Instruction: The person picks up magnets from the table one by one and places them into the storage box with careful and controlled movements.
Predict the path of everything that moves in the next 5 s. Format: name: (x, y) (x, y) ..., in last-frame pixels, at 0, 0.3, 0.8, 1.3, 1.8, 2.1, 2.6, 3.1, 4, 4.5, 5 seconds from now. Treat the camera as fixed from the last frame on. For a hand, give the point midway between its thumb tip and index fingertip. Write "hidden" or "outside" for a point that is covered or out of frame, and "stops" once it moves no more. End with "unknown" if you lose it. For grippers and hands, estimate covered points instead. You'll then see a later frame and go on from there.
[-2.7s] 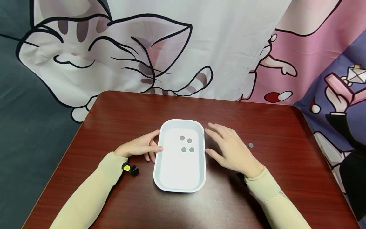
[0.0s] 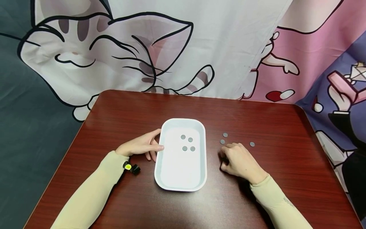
small gray disc magnet: hidden hidden (217, 155) (210, 153) (201, 153) (193, 155) (189, 155) hidden hidden hidden (193, 158)
right hand: (226, 161) (223, 161) (219, 156) (212, 155) (202, 155) (194, 157) (189, 156) (191, 158) (191, 158) (188, 156) (188, 155)

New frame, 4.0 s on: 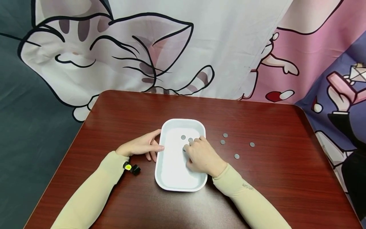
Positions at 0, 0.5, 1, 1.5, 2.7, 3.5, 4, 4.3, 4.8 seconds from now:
right hand: (191, 158) (189, 156) (188, 156) (196, 155) (220, 144) (224, 143) (225, 143) (225, 143) (221, 142)

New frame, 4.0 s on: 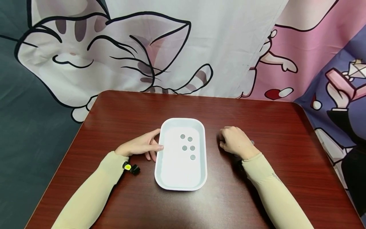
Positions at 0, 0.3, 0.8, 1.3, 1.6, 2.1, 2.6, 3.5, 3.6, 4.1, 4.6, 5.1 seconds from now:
small gray disc magnet: (221, 140) (220, 139) (219, 139) (205, 143) (196, 148) (187, 154) (186, 159) stops
right hand: (224, 142) (224, 142) (220, 141) (205, 144) (196, 149) (188, 156) (187, 161) (188, 162) (188, 162) (186, 162) (180, 159) (180, 159)

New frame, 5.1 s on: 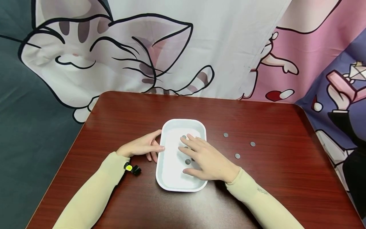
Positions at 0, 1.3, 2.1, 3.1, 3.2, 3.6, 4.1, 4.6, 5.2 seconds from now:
small gray disc magnet: (237, 156) hidden (237, 155) (230, 157) (227, 157) (217, 153) (199, 152) (186, 152) (182, 153)
right hand: (182, 160) (227, 154) (238, 157) (231, 159) (229, 159) (219, 155) (200, 154) (187, 155) (183, 155)

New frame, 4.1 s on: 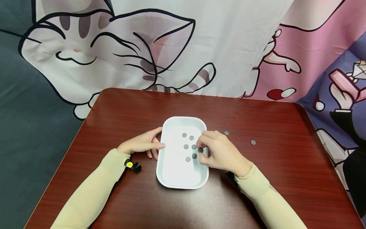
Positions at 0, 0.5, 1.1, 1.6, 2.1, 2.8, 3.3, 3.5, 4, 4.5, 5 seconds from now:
small gray disc magnet: (200, 150) (187, 150) (182, 151) (182, 153) stops
right hand: (201, 152) (188, 153) (183, 153) (183, 154) (183, 154) (181, 153) (183, 155) (180, 156) (182, 153) (192, 150) (207, 141)

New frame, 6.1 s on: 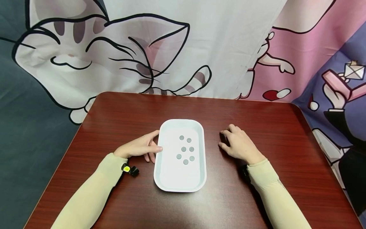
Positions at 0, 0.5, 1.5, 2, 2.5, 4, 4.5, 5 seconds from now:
small gray disc magnet: hidden hidden hidden hidden (224, 144) (193, 156) (182, 160) (179, 163)
right hand: (221, 138) (227, 142) (229, 148) (228, 147) (226, 147) (194, 158) (182, 162) (180, 165)

